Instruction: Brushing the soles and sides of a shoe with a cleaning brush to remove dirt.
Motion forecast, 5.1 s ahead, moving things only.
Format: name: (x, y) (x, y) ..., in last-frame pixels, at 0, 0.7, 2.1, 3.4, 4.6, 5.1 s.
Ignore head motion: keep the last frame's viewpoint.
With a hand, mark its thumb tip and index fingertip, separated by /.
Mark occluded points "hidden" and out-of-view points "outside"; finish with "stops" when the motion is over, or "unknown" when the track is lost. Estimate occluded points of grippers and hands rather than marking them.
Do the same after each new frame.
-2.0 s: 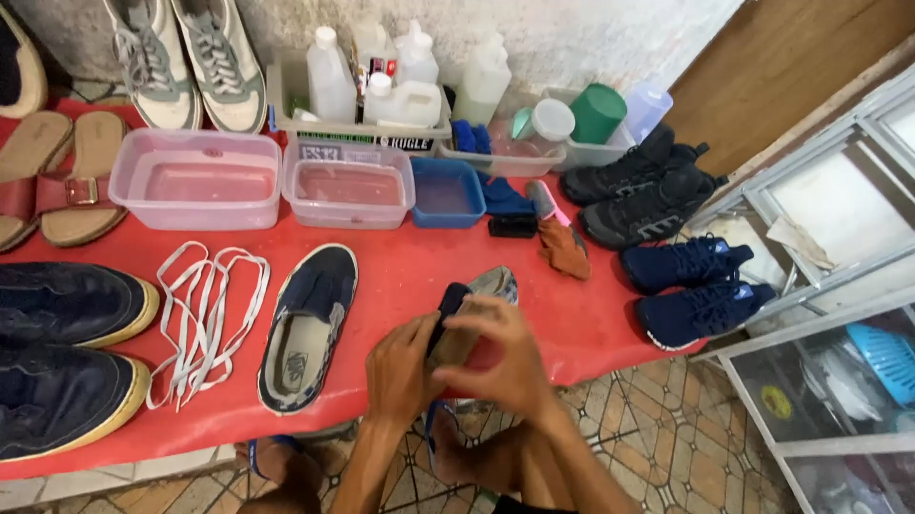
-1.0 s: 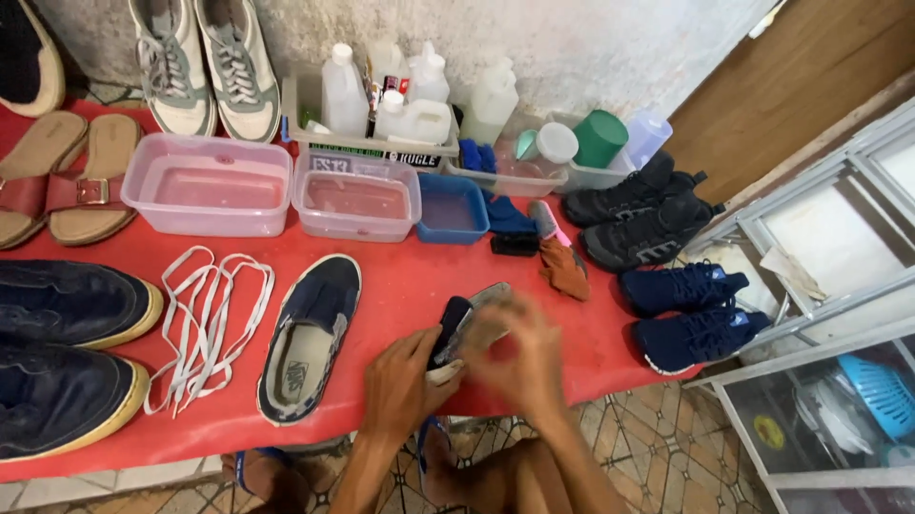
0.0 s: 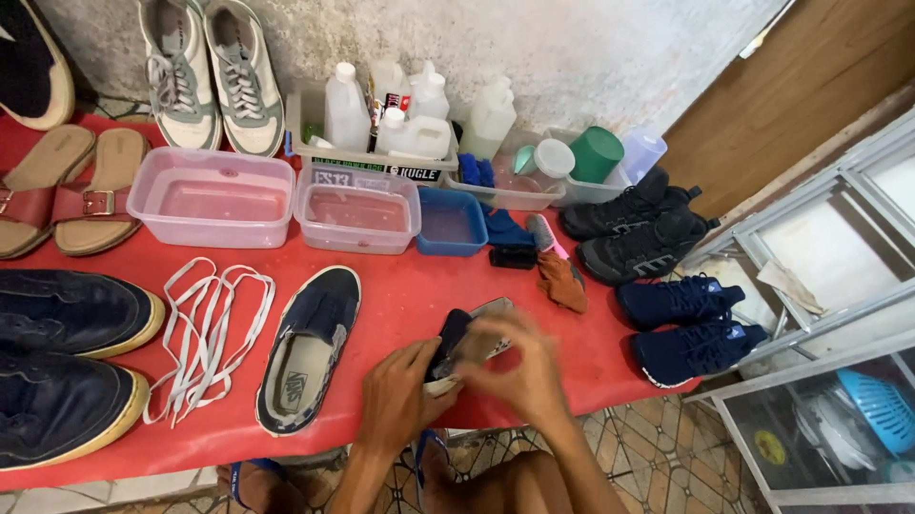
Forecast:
wooden cleaning brush: (478, 343) (481, 348) (509, 321) (482, 339) (493, 337) (460, 212)
right hand: (455, 374)/(470, 331) (461, 373)/(471, 336) (478, 341)/(505, 304) (458, 374)/(474, 323) (474, 367)/(485, 320) (439, 221)/(457, 199)

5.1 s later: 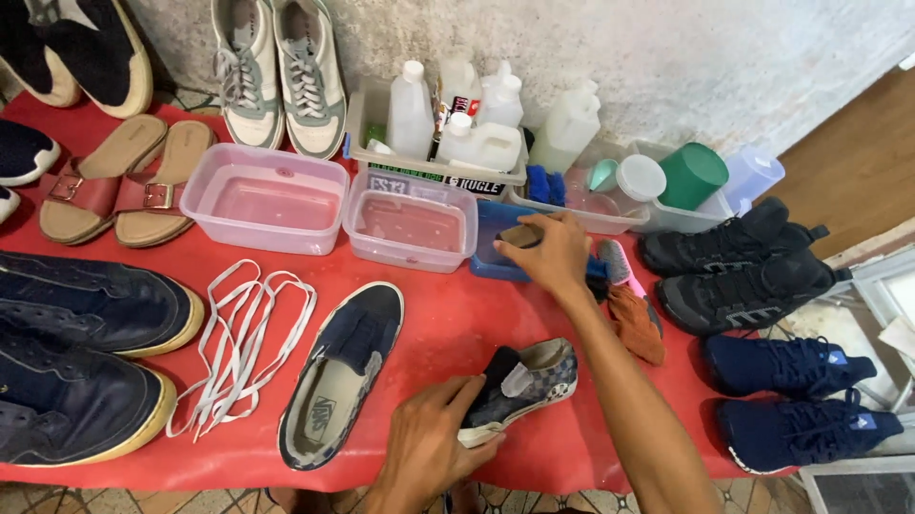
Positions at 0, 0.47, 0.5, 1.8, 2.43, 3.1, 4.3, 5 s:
wooden cleaning brush: (520, 236) (514, 229) (519, 225) (537, 380) (561, 369) (538, 378) (582, 371) (560, 374)
right hand: (496, 244)/(519, 221) (491, 238)/(514, 214) (492, 232)/(517, 209) (512, 411)/(533, 362) (521, 395)/(549, 355) (509, 408)/(535, 364) (551, 388)/(581, 356) (540, 405)/(556, 358)

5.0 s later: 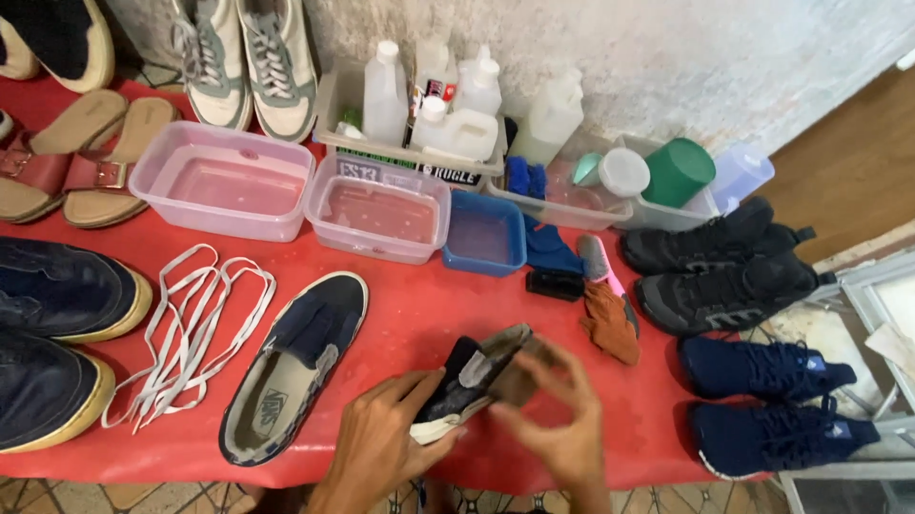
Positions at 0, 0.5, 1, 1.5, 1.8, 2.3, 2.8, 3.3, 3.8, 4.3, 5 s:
wooden cleaning brush: (519, 374) (548, 361) (523, 368) (475, 403) (472, 405) (523, 381) (564, 369) (564, 366) (550, 368) (488, 388) (508, 379)
left hand: (459, 430)/(443, 374) (459, 427)/(442, 371) (458, 431)/(443, 377) (468, 439)/(443, 375) (471, 447)/(443, 373) (455, 433)/(443, 374) stops
right hand: (496, 406)/(517, 357) (523, 378)/(548, 350) (501, 389)/(525, 351) (451, 445)/(466, 387) (444, 446)/(464, 385) (484, 409)/(538, 357) (524, 387)/(562, 349) (538, 376)/(568, 345) (517, 377)/(555, 346) (463, 418)/(487, 367) (475, 404)/(508, 362)

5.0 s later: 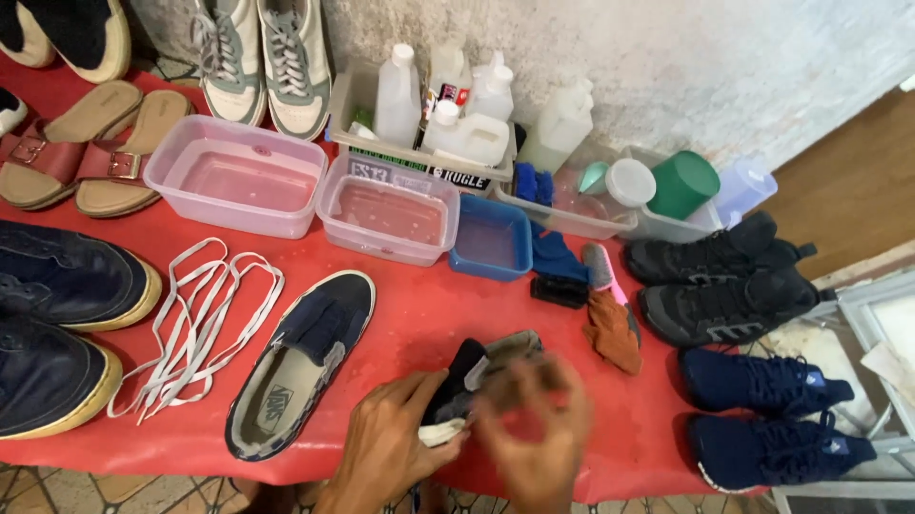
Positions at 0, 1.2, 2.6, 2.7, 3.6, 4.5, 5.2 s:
wooden cleaning brush: (515, 383) (480, 400) (580, 395) stops
orange cloth: (613, 331) (613, 331) (613, 331) (607, 318) (525, 358) (528, 356) (478, 398)
right hand: (481, 407)/(515, 365) (448, 434)/(473, 379) (607, 353)/(617, 344) (600, 338)/(623, 322) (554, 383)/(547, 352) (557, 381)/(549, 349) (527, 436)/(480, 410)

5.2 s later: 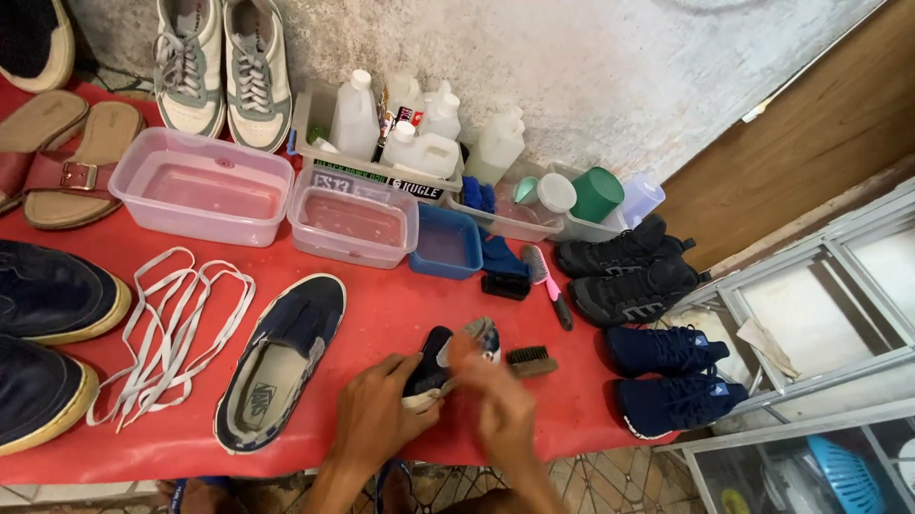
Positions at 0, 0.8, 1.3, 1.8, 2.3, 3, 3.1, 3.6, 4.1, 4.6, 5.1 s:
wooden cleaning brush: (530, 361) (530, 361) (530, 361) (530, 361) (530, 361) (530, 361) (530, 361) (530, 361) (534, 356) (414, 222) (362, 188)
orange cloth: (466, 354) (422, 375) (464, 349) (414, 383) (455, 353) (467, 348) (467, 355) (583, 306) (578, 335) stops
left hand: (435, 405)/(420, 357) (437, 409)/(434, 367) (435, 397)/(420, 362) (432, 403)/(407, 341) (437, 402)/(408, 343) (439, 399)/(411, 344) (440, 401)/(413, 350) (442, 393)/(419, 355) (447, 392)/(421, 363) (440, 394)/(419, 365) (439, 395)/(415, 366)
right hand: (497, 396)/(458, 378) (451, 401)/(425, 403) (475, 369)/(473, 332) (420, 388)/(405, 398) (496, 377)/(463, 366) (492, 364)/(465, 360) (484, 373)/(465, 370) (604, 320)/(588, 303) (508, 374)/(544, 351) (395, 231)/(424, 209) (349, 199)/(380, 182)

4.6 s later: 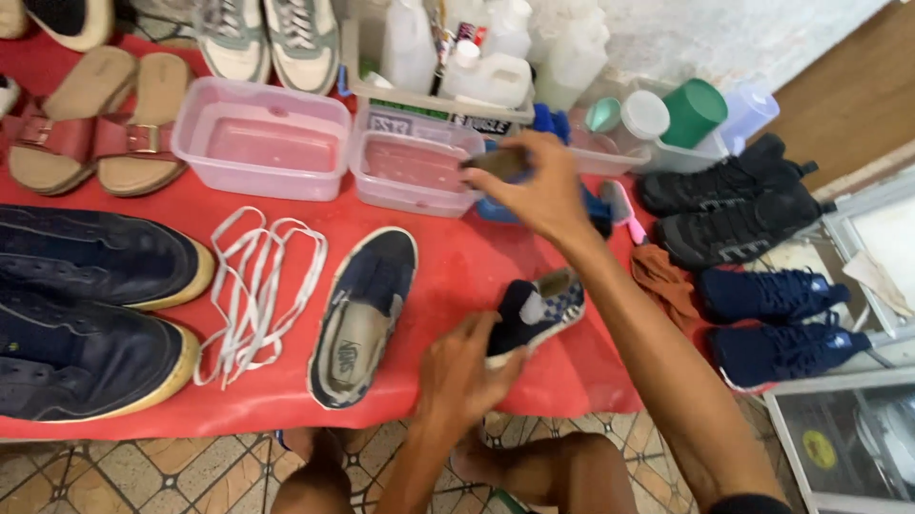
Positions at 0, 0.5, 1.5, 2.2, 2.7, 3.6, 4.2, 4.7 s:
wooden cleaning brush: (496, 166) (432, 128) (537, 209) (603, 296) (568, 311) (554, 319) (563, 315) (622, 294)
left hand: (523, 352)/(498, 321) (523, 353)/(494, 323) (523, 362)/(499, 315) (526, 341)/(508, 303) (512, 360)/(505, 306) (501, 365)/(504, 309) (542, 358)/(505, 311) (525, 355)/(505, 307)
right hand: (468, 175)/(496, 147) (411, 142)/(443, 118) (510, 222)/(539, 194) (553, 330)/(580, 279) (513, 351)/(543, 303) (509, 362)/(534, 313) (517, 360)/(541, 309) (568, 314)/(603, 287)

